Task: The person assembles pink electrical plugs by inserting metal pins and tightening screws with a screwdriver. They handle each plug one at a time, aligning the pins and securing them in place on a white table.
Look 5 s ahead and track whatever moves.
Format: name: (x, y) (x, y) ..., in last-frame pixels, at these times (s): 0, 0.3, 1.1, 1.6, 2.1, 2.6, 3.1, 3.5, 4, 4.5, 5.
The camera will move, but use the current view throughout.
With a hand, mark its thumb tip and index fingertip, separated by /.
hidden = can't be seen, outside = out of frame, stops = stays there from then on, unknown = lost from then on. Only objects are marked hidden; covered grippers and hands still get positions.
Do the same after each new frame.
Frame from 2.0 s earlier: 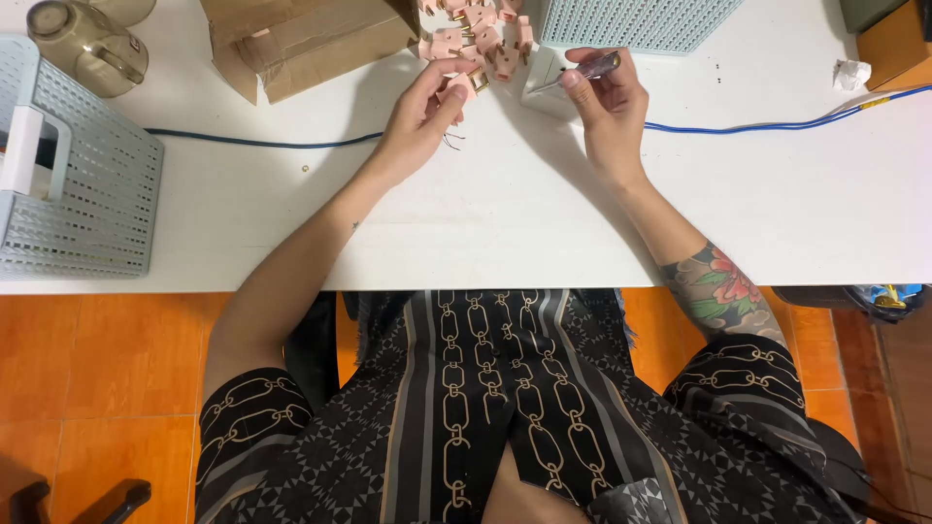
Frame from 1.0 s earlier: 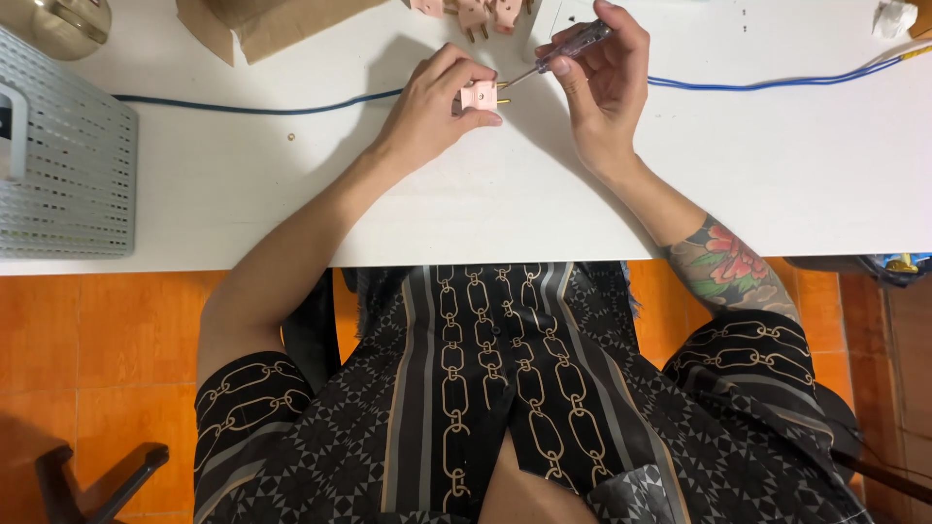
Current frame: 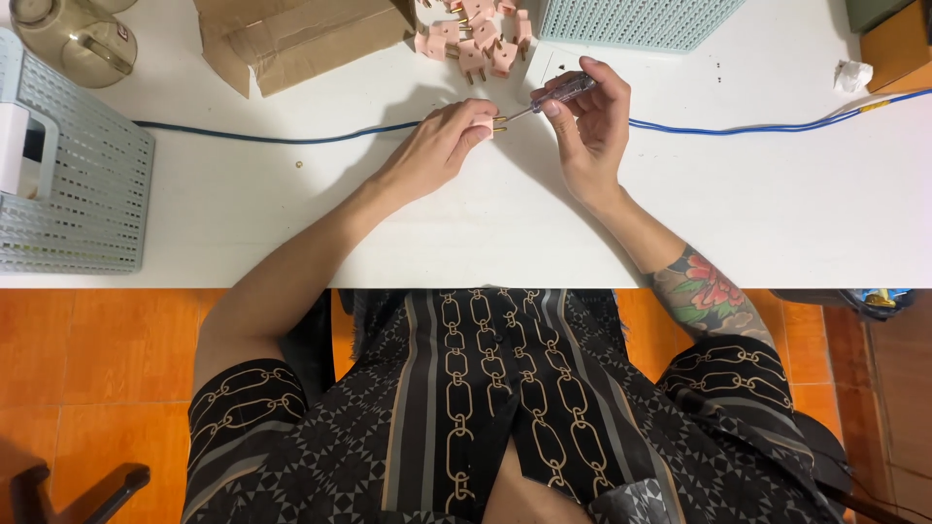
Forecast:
clear-handled screwdriver: (556, 95) (563, 90) (564, 88) (564, 84) (562, 89) (549, 80) (555, 83) (544, 103) (520, 122) (509, 116) (514, 118)
pink plug body: (484, 125) (483, 121) (491, 148) (493, 153) stops
left hand: (482, 130)/(491, 115) (478, 128)/(489, 109) (503, 166)/(500, 137) (498, 169)/(500, 141) (498, 170)/(499, 138) (500, 174)/(496, 146) (495, 169)/(495, 145) (499, 172)/(492, 148) (501, 172)/(485, 150) (501, 172)/(483, 159) (499, 173)/(484, 159)
right hand: (549, 105)/(582, 66) (557, 99)/(590, 58) (555, 99)/(587, 53) (558, 91)/(590, 45) (553, 99)/(585, 51) (550, 87)/(564, 33) (547, 94)/(576, 43) (535, 114)/(559, 71) (515, 131)/(535, 98) (497, 126)/(505, 85) (505, 128)/(518, 90)

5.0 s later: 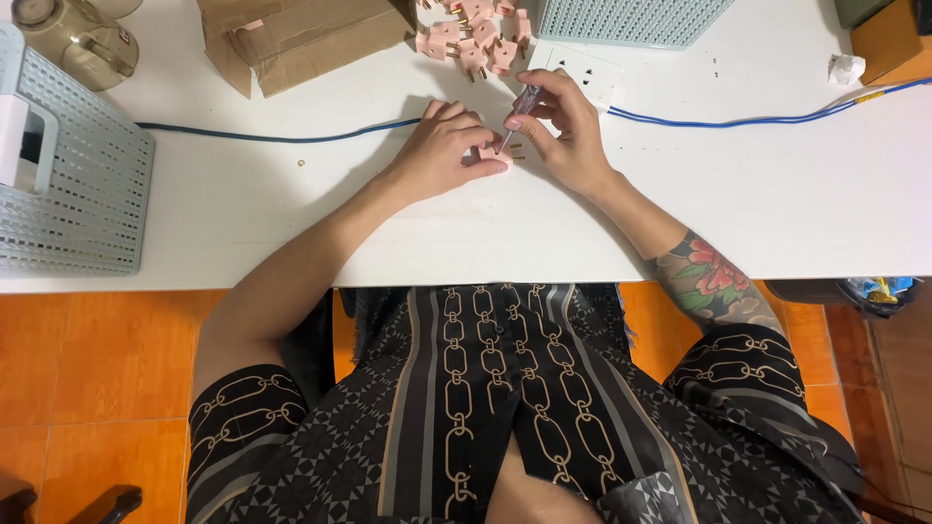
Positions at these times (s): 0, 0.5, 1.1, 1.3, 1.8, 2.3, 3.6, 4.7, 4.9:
clear-handled screwdriver: (520, 109) (520, 115) (524, 116) (525, 117) (521, 121) (498, 111) (512, 119) (513, 126) (515, 117)
right hand: (511, 119)/(524, 80) (511, 126)/(524, 89) (511, 127)/(527, 91) (511, 126)/(528, 88) (510, 128)/(524, 97) (489, 113)/(486, 93) (521, 107)/(509, 90) (515, 112)/(506, 99) (523, 103)/(500, 81)

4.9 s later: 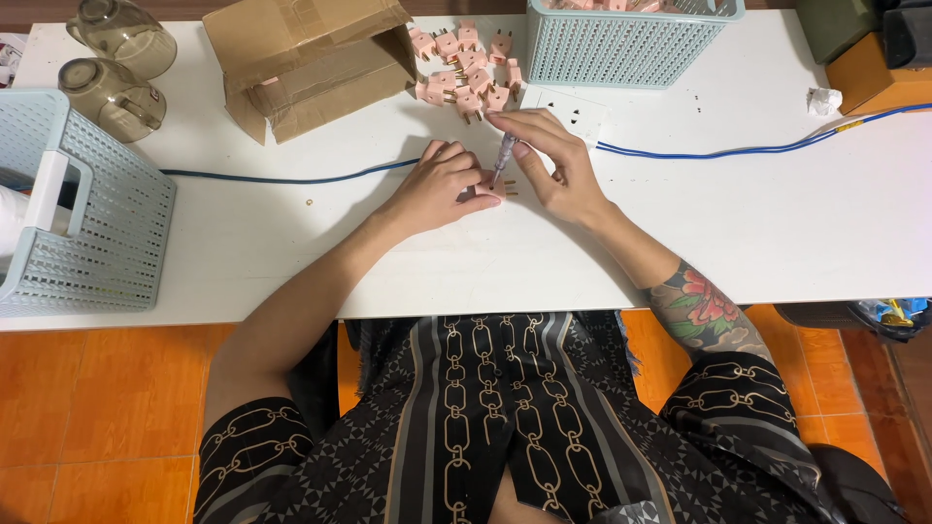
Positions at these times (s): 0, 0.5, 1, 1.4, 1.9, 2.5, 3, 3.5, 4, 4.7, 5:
right hand: (510, 142)/(488, 122) (500, 155)/(491, 140) (510, 147)/(488, 135) (509, 148)/(487, 134) (495, 162)/(485, 140) (505, 151)/(487, 131) (495, 157)/(488, 138) (506, 150)/(493, 135) stops

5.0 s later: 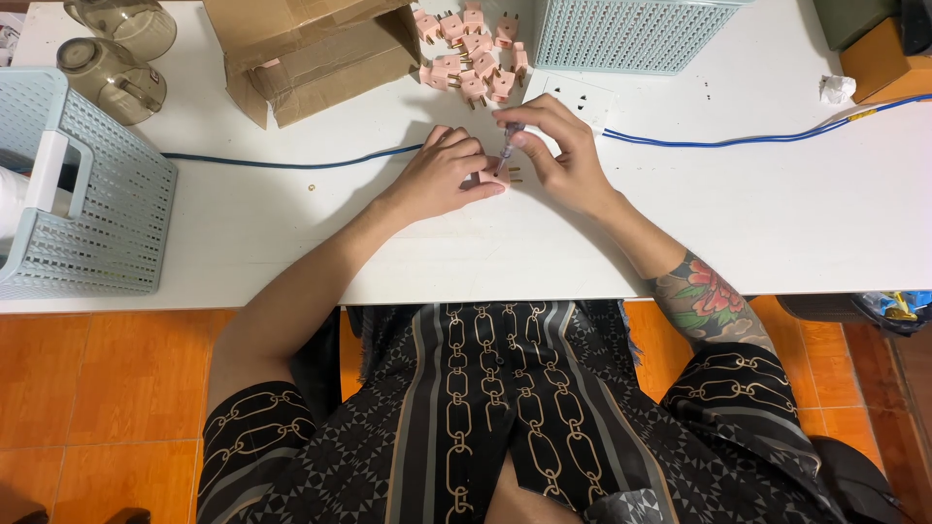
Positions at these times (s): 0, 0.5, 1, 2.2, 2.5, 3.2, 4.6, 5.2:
clear-handled screwdriver: (508, 144) (508, 141) (507, 147) (565, 86) (551, 164) (543, 158) (527, 181) (528, 180)
pink plug body: (495, 176) (495, 176) (495, 175) (498, 168) (467, 127) (470, 137) (491, 188) (490, 187)
left hand: (500, 189)/(487, 177) (500, 189)/(488, 176) (499, 189)/(490, 176) (494, 158)/(508, 145) (452, 117)/(470, 113) (458, 123)/(479, 119) (487, 205)/(490, 163) (483, 208)/(489, 164)
right hand: (513, 133)/(498, 117) (514, 133)/(495, 112) (503, 143)/(495, 120) (556, 89)/(564, 89) (516, 179)/(511, 173) (510, 149)/(504, 138) (492, 209)/(498, 179) (491, 205)/(494, 178)

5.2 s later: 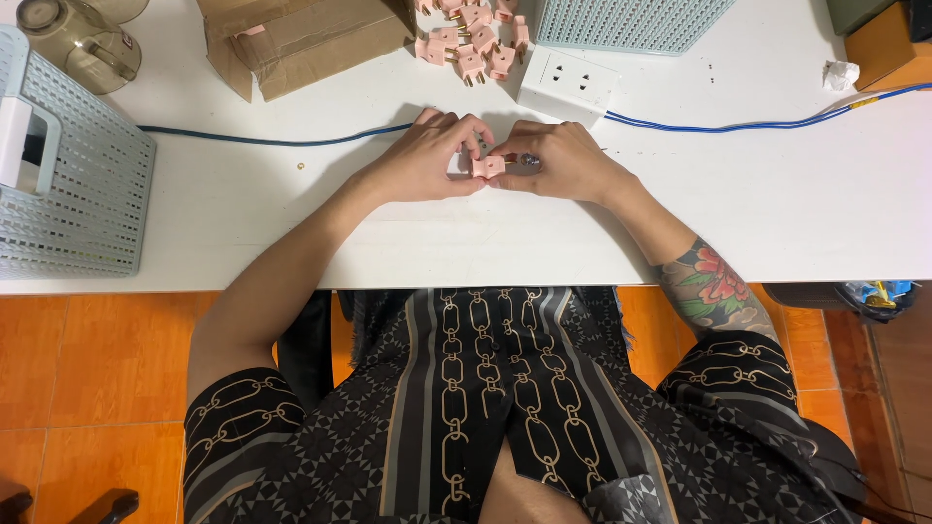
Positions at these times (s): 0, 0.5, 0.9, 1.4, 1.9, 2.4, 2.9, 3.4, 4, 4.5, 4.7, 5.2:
clear-handled screwdriver: (529, 160) (535, 157) (536, 150) (538, 147) (544, 138) (540, 139) (541, 137) (543, 134) (550, 134) (547, 131) stops
pink plug cover half: hidden (490, 151) (492, 144) (489, 145) (486, 133) (486, 130) (490, 138) (493, 139) (488, 153) stops
brass plug pin: hidden hidden hidden hidden (500, 151) (491, 145) (501, 137) (507, 131) (513, 142) (507, 137) stops
left hand: (481, 189)/(488, 143) (491, 161)/(485, 147) (489, 152)/(487, 140) (494, 160)/(502, 139) (486, 140)/(497, 124) (487, 133)/(494, 123) (477, 130)/(493, 122) (477, 134)/(491, 124) (493, 146)/(497, 124) (504, 154)/(500, 152) stops
right hand: (490, 186)/(493, 157) (492, 165)/(499, 161) (494, 155)/(500, 150) (493, 155)/(498, 157) (502, 137)/(493, 144) (495, 140)/(494, 126) (497, 142)/(499, 141) (499, 138)/(503, 143) (518, 148)/(514, 152) (507, 144)/(504, 144) (509, 144)/(504, 139) (506, 138)/(510, 132)

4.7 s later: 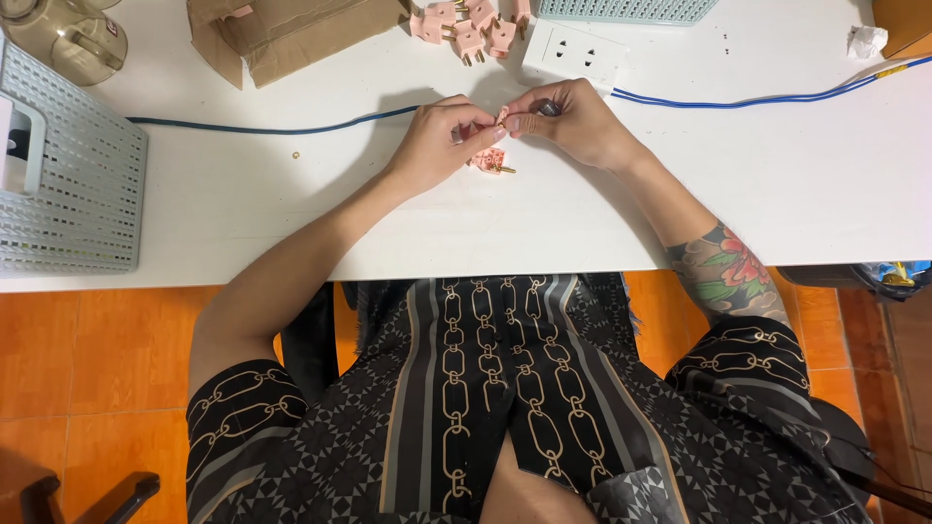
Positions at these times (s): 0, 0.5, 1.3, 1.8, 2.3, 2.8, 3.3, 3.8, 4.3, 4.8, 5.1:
clear-handled screwdriver: (549, 108) (550, 105) (548, 106) (549, 103) (540, 120) (539, 116) (541, 118) (542, 116) (538, 120) (532, 144) (531, 143)
brass plug pin: (501, 116) (499, 117) (498, 111) (503, 107) (497, 109) (497, 109) (494, 108) (496, 106) (498, 116) (497, 152) (498, 149)
left hand: (502, 133)/(498, 133) (500, 132)/(499, 129) (495, 119)/(498, 118) (487, 128)/(488, 104) (495, 116)/(498, 104) (494, 115)/(499, 100) (488, 109)/(494, 89) (485, 104)/(492, 85) (490, 120)/(496, 93) (479, 174)/(483, 147) (481, 174)/(488, 145)
right hand: (506, 126)/(502, 120) (503, 120)/(508, 113) (507, 110)/(505, 106) (508, 109)/(508, 108) (501, 119)/(499, 109) (498, 122)/(503, 114) (507, 111)/(500, 102) (506, 109)/(503, 103) (500, 122)/(501, 112) (505, 153)/(498, 151) (509, 155)/(498, 149)

